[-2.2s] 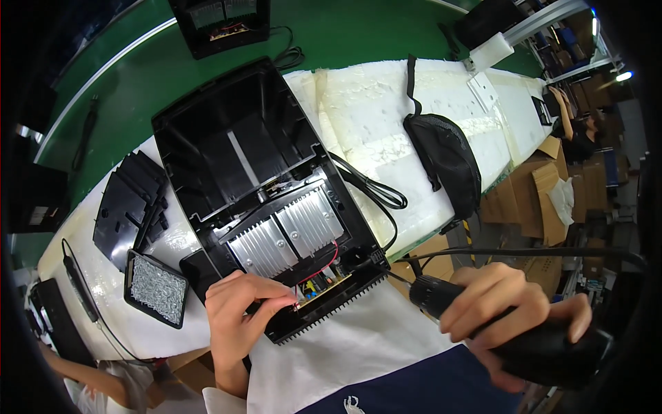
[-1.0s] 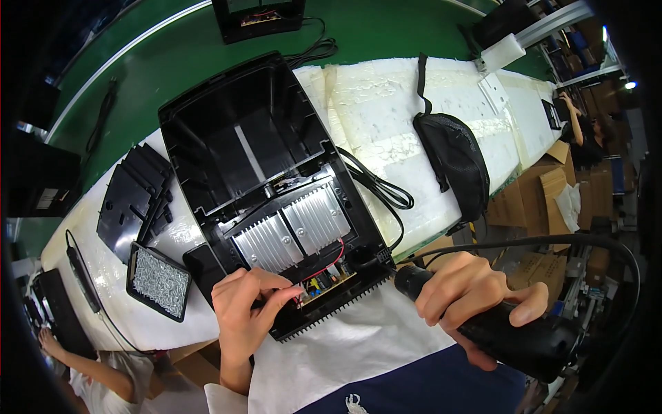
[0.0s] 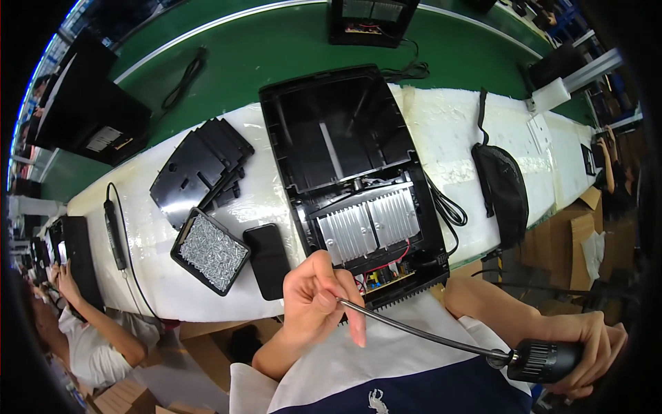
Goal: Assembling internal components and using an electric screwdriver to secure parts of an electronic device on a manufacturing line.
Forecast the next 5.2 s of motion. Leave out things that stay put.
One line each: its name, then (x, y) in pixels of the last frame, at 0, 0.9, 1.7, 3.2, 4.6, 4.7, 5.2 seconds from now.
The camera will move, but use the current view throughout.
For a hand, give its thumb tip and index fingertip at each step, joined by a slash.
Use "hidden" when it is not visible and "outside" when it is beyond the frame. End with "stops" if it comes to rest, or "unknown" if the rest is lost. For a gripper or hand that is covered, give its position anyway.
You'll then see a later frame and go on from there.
black electric screwdriver: (567, 359) (441, 375) (377, 393) (576, 336) (531, 110) (520, 107) (506, 99)
left hand: (317, 296)/(331, 292) (217, 257)/(212, 253) (254, 256)/(251, 251) (363, 264)/(370, 259) (342, 186)/(330, 177) (343, 185)/(332, 172) (341, 178)/(331, 162)
right hand: (583, 388)/(603, 357) outside/(487, 410) outside/(392, 401) unknown

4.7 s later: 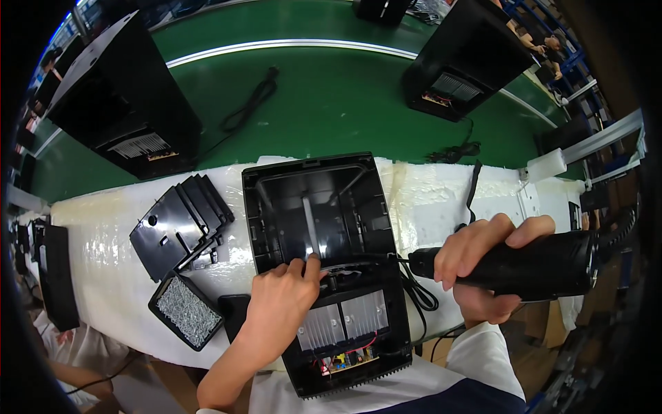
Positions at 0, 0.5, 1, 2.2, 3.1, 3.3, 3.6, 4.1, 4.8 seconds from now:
black electric screwdriver: (512, 266) (500, 261) (496, 265) (539, 401) (535, 372) (522, 385) (522, 396) (568, 339) (504, 233)
open black device housing with heat sinks: (327, 271) (326, 271) (329, 281) (363, 312) (363, 312) (363, 312) (363, 312) (366, 307) (364, 302)
left hand: (318, 278)/(309, 263) (318, 271)/(309, 253) (317, 278)/(316, 262) (224, 257)/(228, 248) (248, 347)/(247, 344) (283, 362)/(290, 356) (287, 355)/(297, 351) (310, 330)/(302, 299) (299, 325)/(305, 316)
right hand: (462, 329)/(521, 245) (476, 328)/(494, 241) (511, 313)/(461, 245) unknown

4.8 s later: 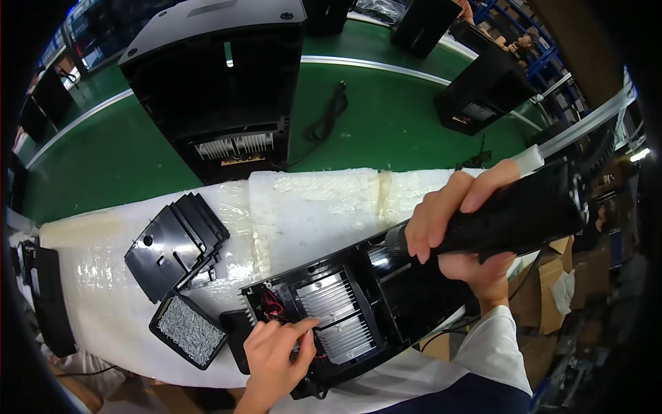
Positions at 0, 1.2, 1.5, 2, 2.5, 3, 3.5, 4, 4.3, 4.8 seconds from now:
black electric screwdriver: (491, 219) (487, 210) (494, 217) (489, 209) (474, 213) (473, 204) (475, 189) (598, 271) (543, 381) (534, 375)
open black device housing with heat sinks: (367, 305) (367, 305) (367, 305) (367, 305) (367, 305) (367, 305) (370, 294) (375, 261) (381, 271) (381, 271)
left hand: (307, 333)/(313, 322) (304, 335)/(313, 326) (305, 335)/(314, 328) (305, 334)/(314, 327) (306, 335)/(314, 328) (293, 340)/(299, 334) (291, 360)/(268, 331) (289, 197)/(306, 157) (239, 247)/(240, 235) (183, 332)/(180, 329)
right hand: (521, 279)/(476, 193) (508, 258)/(463, 185) (516, 269)/(472, 192) (508, 273)/(463, 190) (492, 282)/(437, 208) (477, 273)/(416, 216) (488, 224)/(441, 176) (617, 299)/(612, 236) (549, 413)/(569, 384) (560, 402)/(572, 381)

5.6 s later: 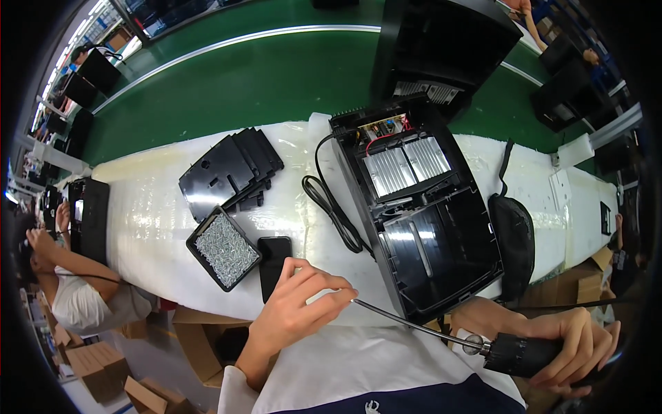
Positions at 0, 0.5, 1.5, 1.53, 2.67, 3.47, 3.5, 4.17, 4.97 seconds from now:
black electric screwdriver: (543, 357) (545, 365) (545, 374) (540, 376) (498, 376) (501, 355) (504, 352) (574, 334) (567, 317)
open black device housing with heat sinks: (417, 205) (417, 205) (417, 205) (417, 205) (425, 204) (431, 193) (430, 192) (398, 186) (398, 186)
left hand: (341, 300)/(349, 293) (347, 303)/(359, 290) (409, 333)/(410, 308) (410, 332)/(410, 309) (426, 320)/(418, 305) (437, 314)/(429, 295) (436, 314)/(428, 295) (234, 246)/(227, 242) (236, 252)/(232, 248)

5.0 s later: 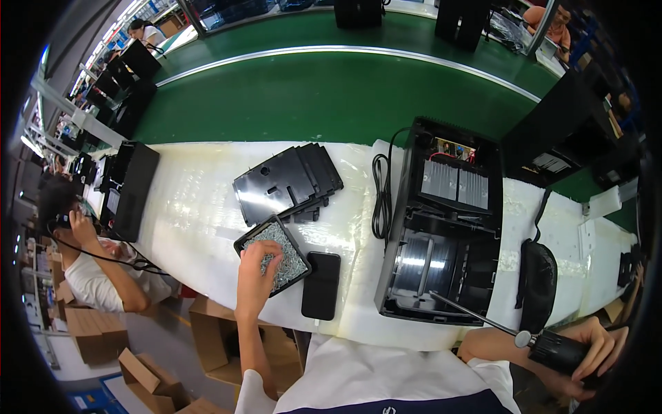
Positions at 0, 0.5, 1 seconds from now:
black electric screwdriver: (574, 357) (553, 387) (557, 404)
left hand: (282, 261)/(279, 256) (380, 306)/(376, 303) (420, 331)/(420, 313)

